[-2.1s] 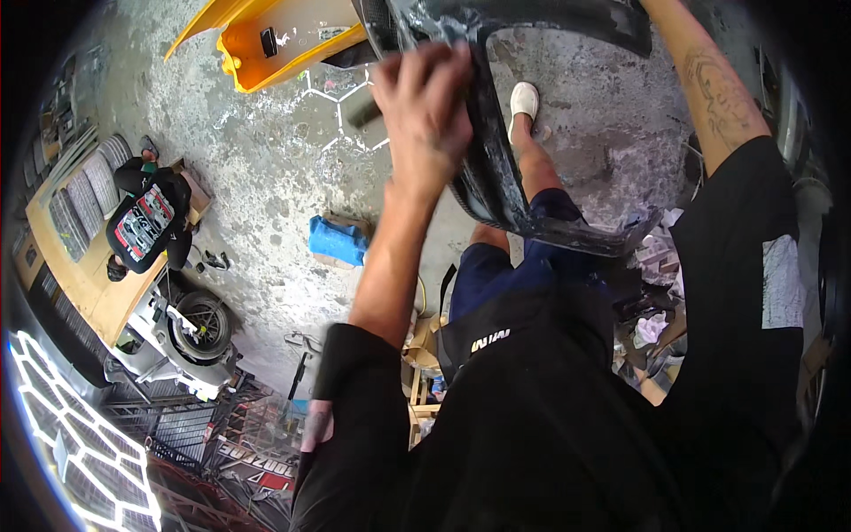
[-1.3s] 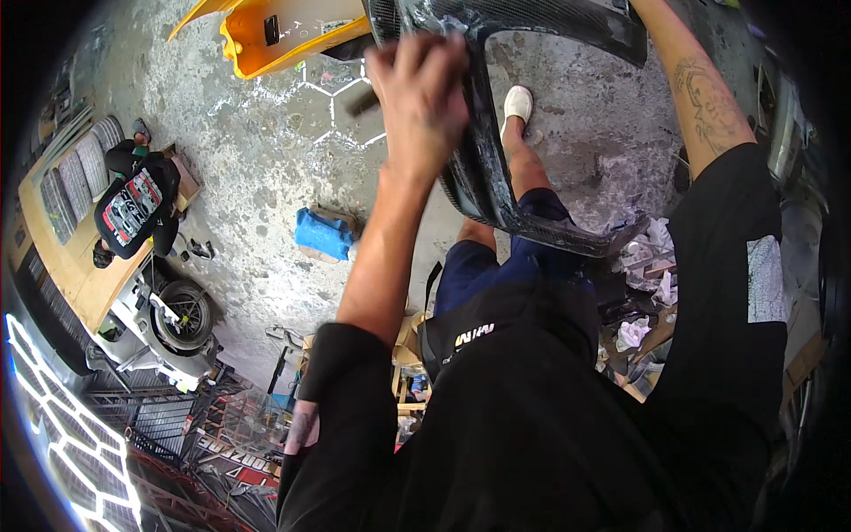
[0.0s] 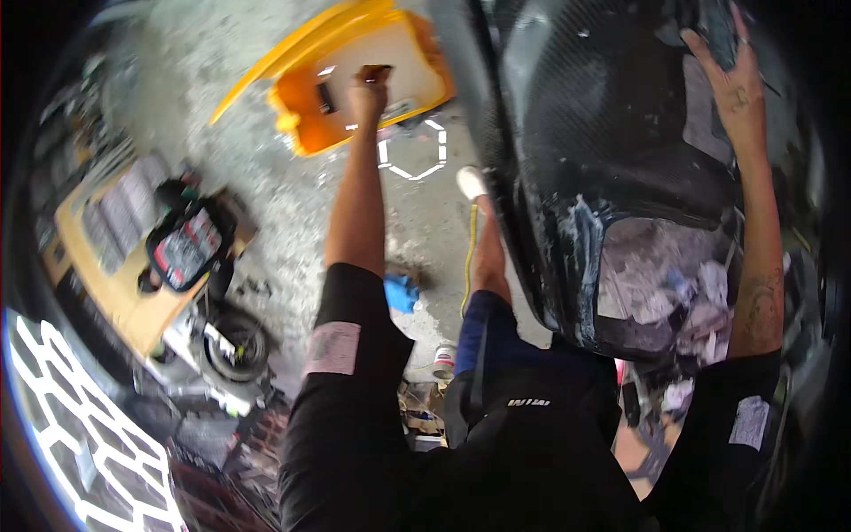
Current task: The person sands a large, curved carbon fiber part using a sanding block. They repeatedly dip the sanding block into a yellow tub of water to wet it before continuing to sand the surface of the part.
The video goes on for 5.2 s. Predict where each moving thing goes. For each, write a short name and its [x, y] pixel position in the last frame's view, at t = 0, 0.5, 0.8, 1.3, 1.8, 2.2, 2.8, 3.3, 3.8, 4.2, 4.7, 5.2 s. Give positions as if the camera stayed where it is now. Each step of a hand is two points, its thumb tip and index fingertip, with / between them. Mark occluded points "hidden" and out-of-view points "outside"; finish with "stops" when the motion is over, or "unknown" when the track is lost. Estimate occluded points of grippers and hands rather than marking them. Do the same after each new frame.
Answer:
dark sanding block wrapped in sandpaper: [375, 73] [369, 62] [345, 97] [489, 281] [513, 305] [506, 312] [545, 275] [576, 271] [573, 226] [492, 256] [580, 272] [574, 280]
left hand: [387, 68]/[383, 65] [384, 63]/[380, 60] [361, 95]/[343, 70] [565, 253]/[585, 247] [573, 269]/[585, 262] [576, 268]/[580, 267] [564, 275]/[534, 256] [591, 268]/[581, 268] [583, 225]/[580, 225] [516, 239]/[487, 236] [590, 269]/[572, 265] [585, 277]/[566, 274]

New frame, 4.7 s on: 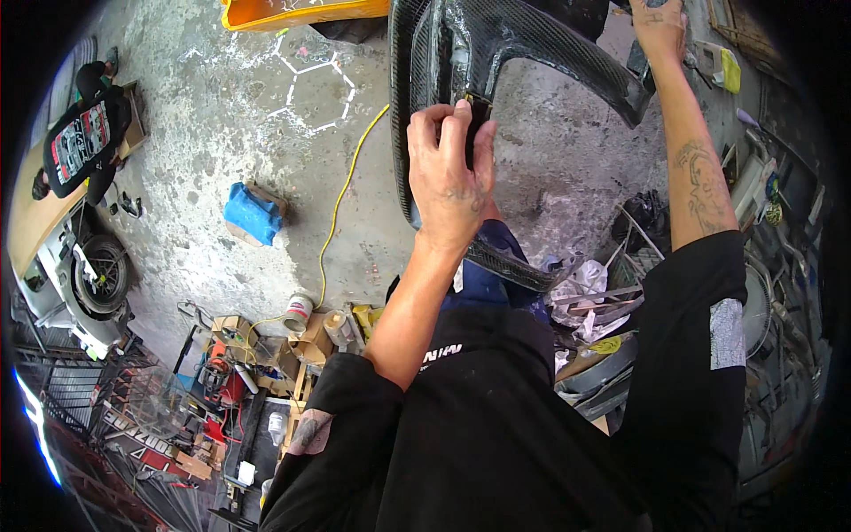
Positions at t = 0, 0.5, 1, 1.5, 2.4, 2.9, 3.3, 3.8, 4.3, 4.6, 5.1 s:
dark sanding block wrapped in sandpaper: [473, 125] [465, 127] [479, 86] [469, 121] [405, 117] [466, 160] [446, 153] [449, 151] [450, 152] [453, 151] [463, 149]
left hand: [485, 129]/[466, 110] [478, 131]/[458, 114] [486, 91]/[472, 80] [480, 116]/[469, 106] [425, 116]/[403, 112] [482, 165]/[452, 141] [455, 160]/[436, 131] [462, 171]/[462, 137] [463, 176]/[460, 140] [469, 176]/[458, 138] [470, 168]/[476, 138]

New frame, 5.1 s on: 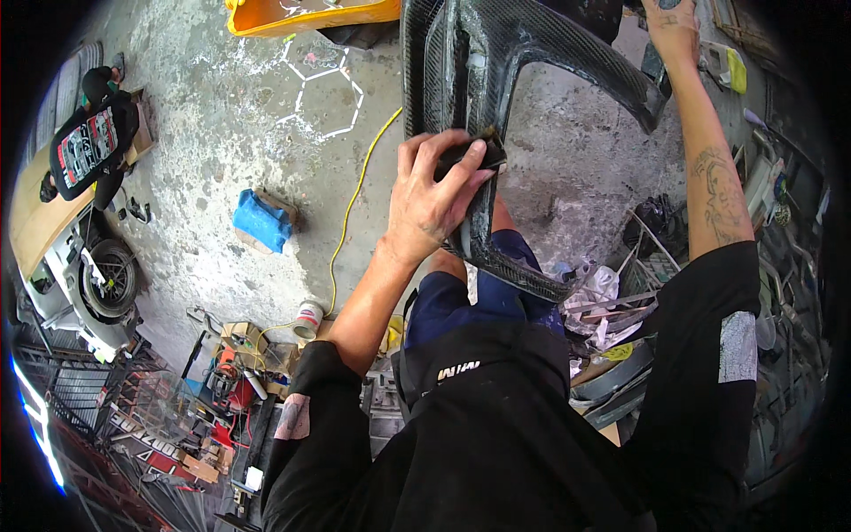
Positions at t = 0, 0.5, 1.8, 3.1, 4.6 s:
dark sanding block wrapped in sandpaper: [472, 156] [474, 59] [481, 92] hidden [463, 95]
left hand: [480, 176]/[485, 144] [487, 68]/[479, 43] [493, 95]/[489, 76] [501, 90]/[499, 59] [479, 93]/[470, 65]

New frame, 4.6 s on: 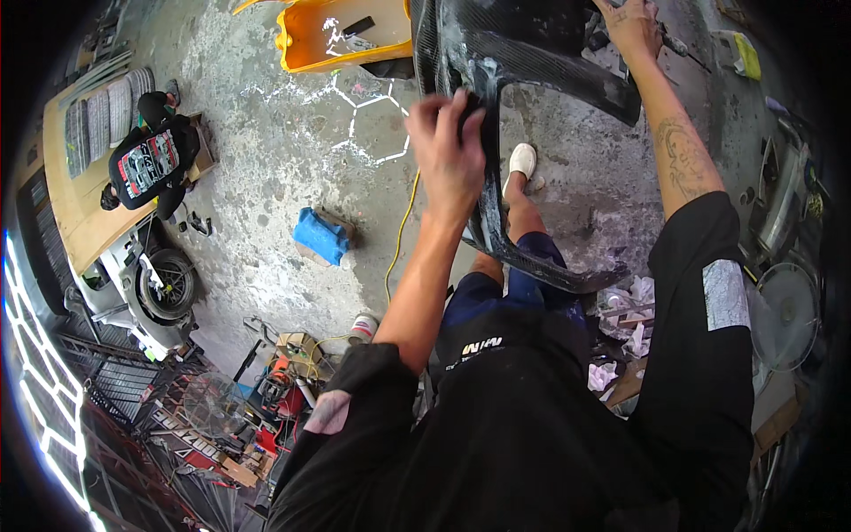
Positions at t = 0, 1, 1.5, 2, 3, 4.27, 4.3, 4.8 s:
dark sanding block wrapped in sandpaper: [463, 117] hidden hidden hidden [415, 138] [409, 114] [415, 120] [411, 129]
left hand: [475, 114]/[464, 94] [481, 85]/[476, 68] [481, 108]/[479, 92] [481, 106]/[475, 94] [475, 113]/[480, 92] [473, 94]/[479, 76] [473, 87]/[479, 68] [471, 97]/[475, 78]

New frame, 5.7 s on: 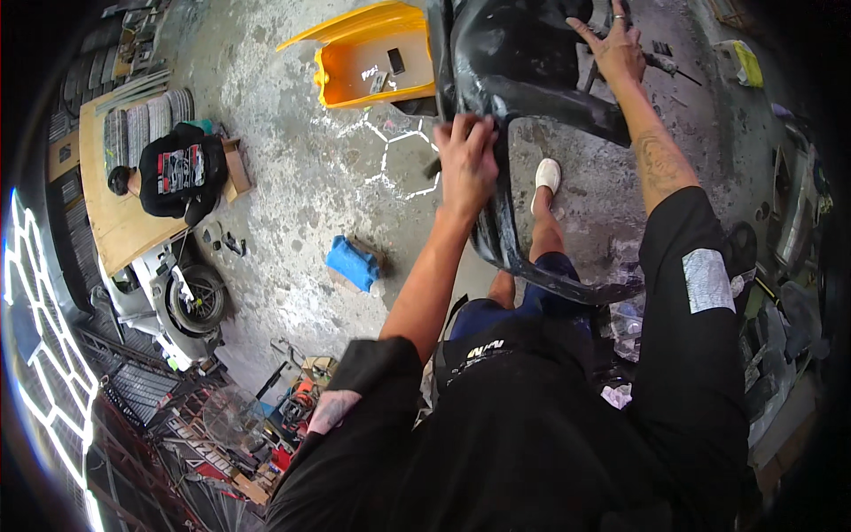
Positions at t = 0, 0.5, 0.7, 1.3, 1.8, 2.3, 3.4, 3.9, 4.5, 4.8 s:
dark sanding block wrapped in sandpaper: [439, 165] [450, 198] [445, 175] [445, 175] [443, 153] [407, 104] [388, 63] [353, 151] [378, 66] [389, 67]
left hand: [491, 137]/[494, 121] [496, 169]/[498, 156] [493, 147]/[496, 132] [493, 143]/[495, 128] [494, 122]/[493, 108] [417, 105]/[409, 94] [381, 53]/[393, 60] [354, 147]/[352, 151] [386, 50]/[394, 53] [391, 52]/[405, 62]
right hand: [570, 24]/outside [573, 27]/[623, 4] [574, 25]/outside [572, 27]/[619, 0] [571, 19]/outside [579, 25]/[623, 2] [430, 198]/[437, 206] [427, 174]/[432, 181] [419, 183]/[423, 189] [433, 159]/[425, 169]

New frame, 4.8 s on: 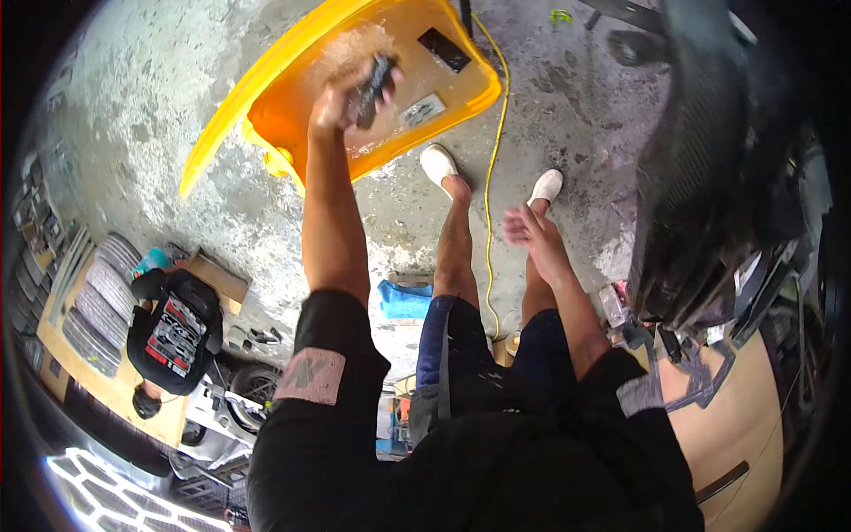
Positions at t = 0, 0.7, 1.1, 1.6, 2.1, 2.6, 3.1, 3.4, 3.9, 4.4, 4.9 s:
dark sanding block wrapped in sandpaper: [374, 90] [369, 103] [376, 114] [371, 81] [386, 139] [760, 272] [729, 240] [701, 270] [721, 293] [732, 239] [705, 283]
left hand: [365, 64]/[395, 70] [371, 75]/[385, 79] [385, 91]/[403, 108] [373, 67]/[377, 73] [387, 104]/[411, 103] [766, 278]/[776, 250] [740, 232]/[744, 219] [713, 259]/[710, 258] [732, 281]/[726, 288] [736, 231]/[742, 235] [707, 276]/[710, 279]
right hand: [524, 207]/[506, 216] [553, 175]/[541, 186] [528, 182]/[519, 192] [492, 166]/[485, 175] [484, 211]/[477, 210] [619, 301]/[609, 287] unknown

